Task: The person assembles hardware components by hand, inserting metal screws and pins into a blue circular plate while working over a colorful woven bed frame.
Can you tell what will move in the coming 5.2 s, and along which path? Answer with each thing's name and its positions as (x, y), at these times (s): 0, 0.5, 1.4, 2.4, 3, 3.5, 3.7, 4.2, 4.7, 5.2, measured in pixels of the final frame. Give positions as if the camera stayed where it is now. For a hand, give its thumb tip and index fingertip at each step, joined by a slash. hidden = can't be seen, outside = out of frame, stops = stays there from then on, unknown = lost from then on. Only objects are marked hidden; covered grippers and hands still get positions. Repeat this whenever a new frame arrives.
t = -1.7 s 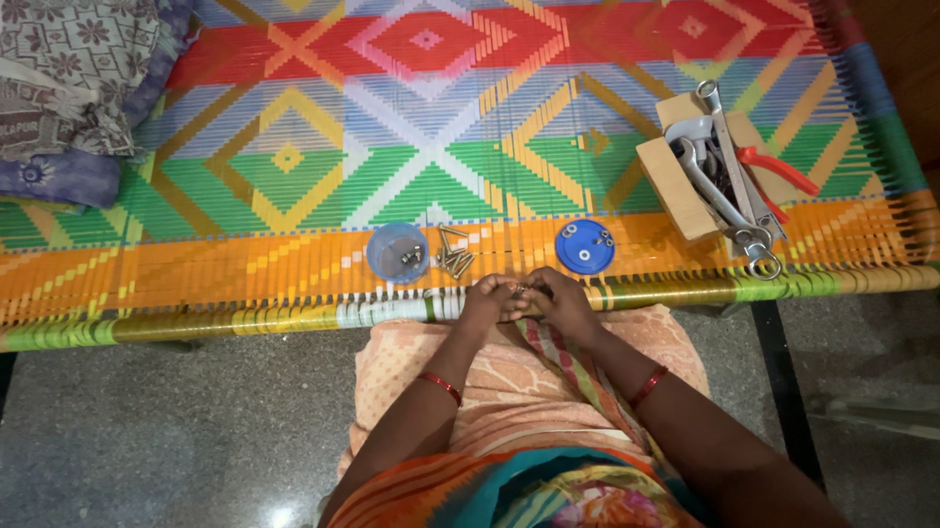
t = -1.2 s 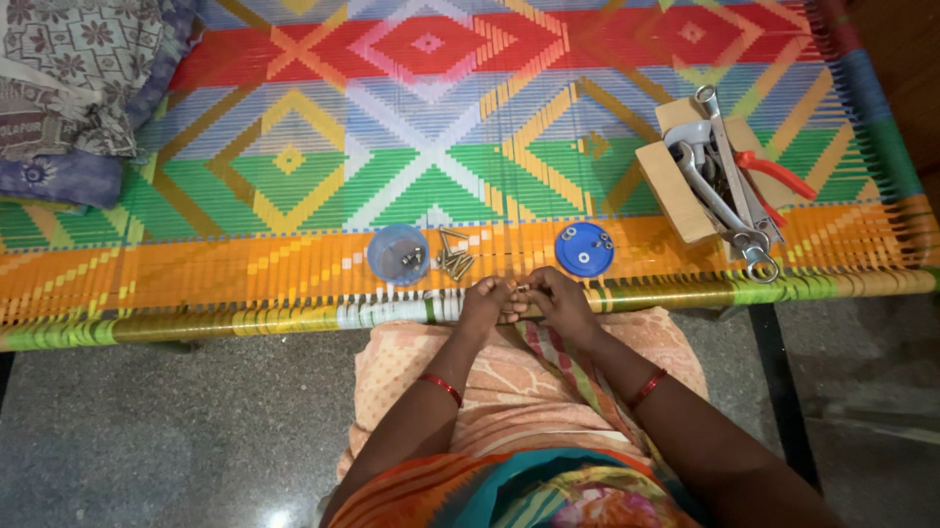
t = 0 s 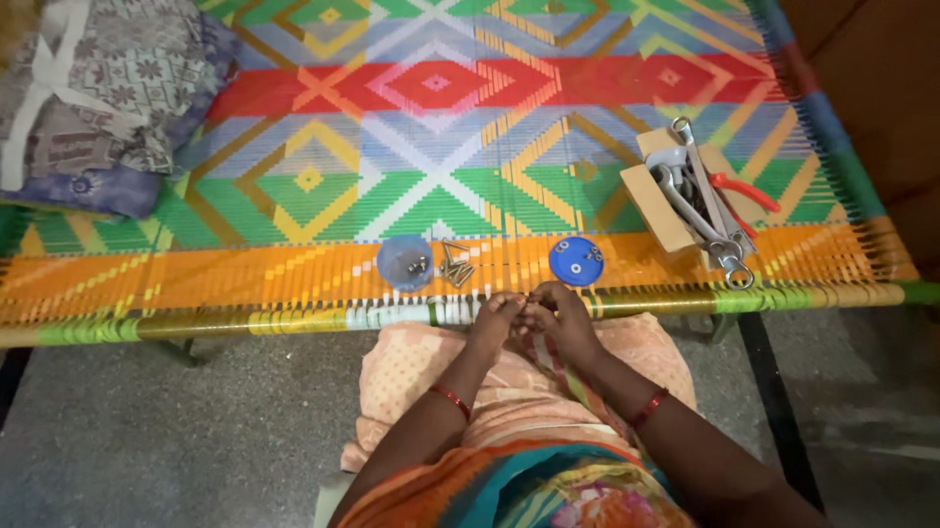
small metal bolt with nut: (526, 301) (533, 311) (536, 324) (531, 324) stops
left hand: (519, 300)/(523, 300) (523, 307)/(529, 302) (518, 320)/(517, 309) (517, 320)/(522, 325) (518, 327)/(520, 314) (515, 325)/(517, 316) (511, 325)/(505, 316) (517, 324)/(515, 317) (516, 325)/(518, 313) (514, 318)/(517, 318)
right hand: (532, 306)/(534, 297) (545, 327)/(540, 329) (548, 332)/(548, 323) (542, 335)/(540, 325) (542, 338)/(540, 331) stops

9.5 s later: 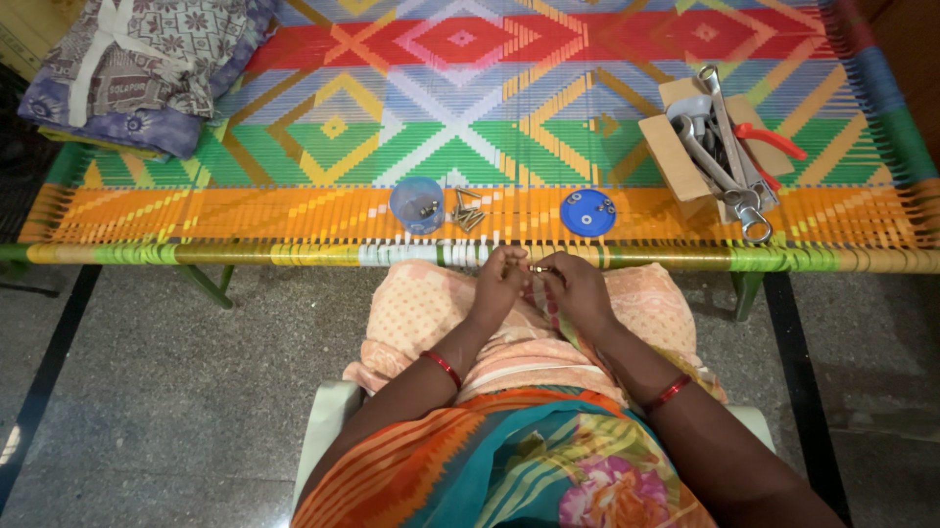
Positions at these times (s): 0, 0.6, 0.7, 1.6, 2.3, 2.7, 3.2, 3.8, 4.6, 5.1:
left hand: (522, 271)/(526, 260) (520, 263)/(521, 259) (523, 267)/(527, 268) (531, 269)/(531, 271) (530, 270)/(532, 271) (538, 277)/(535, 270) (530, 270)/(532, 275) (534, 276)/(533, 270) (532, 273)/(532, 273) (540, 277)/(535, 277)
right hand: (544, 272)/(541, 269) (546, 275)/(542, 269) (545, 276)/(541, 272) (545, 270)/(538, 270) (548, 273)/(546, 267) (547, 270)/(546, 274) (547, 275)/(544, 267) (551, 272)/(552, 276) (547, 269)/(539, 279) (546, 275)/(542, 292)

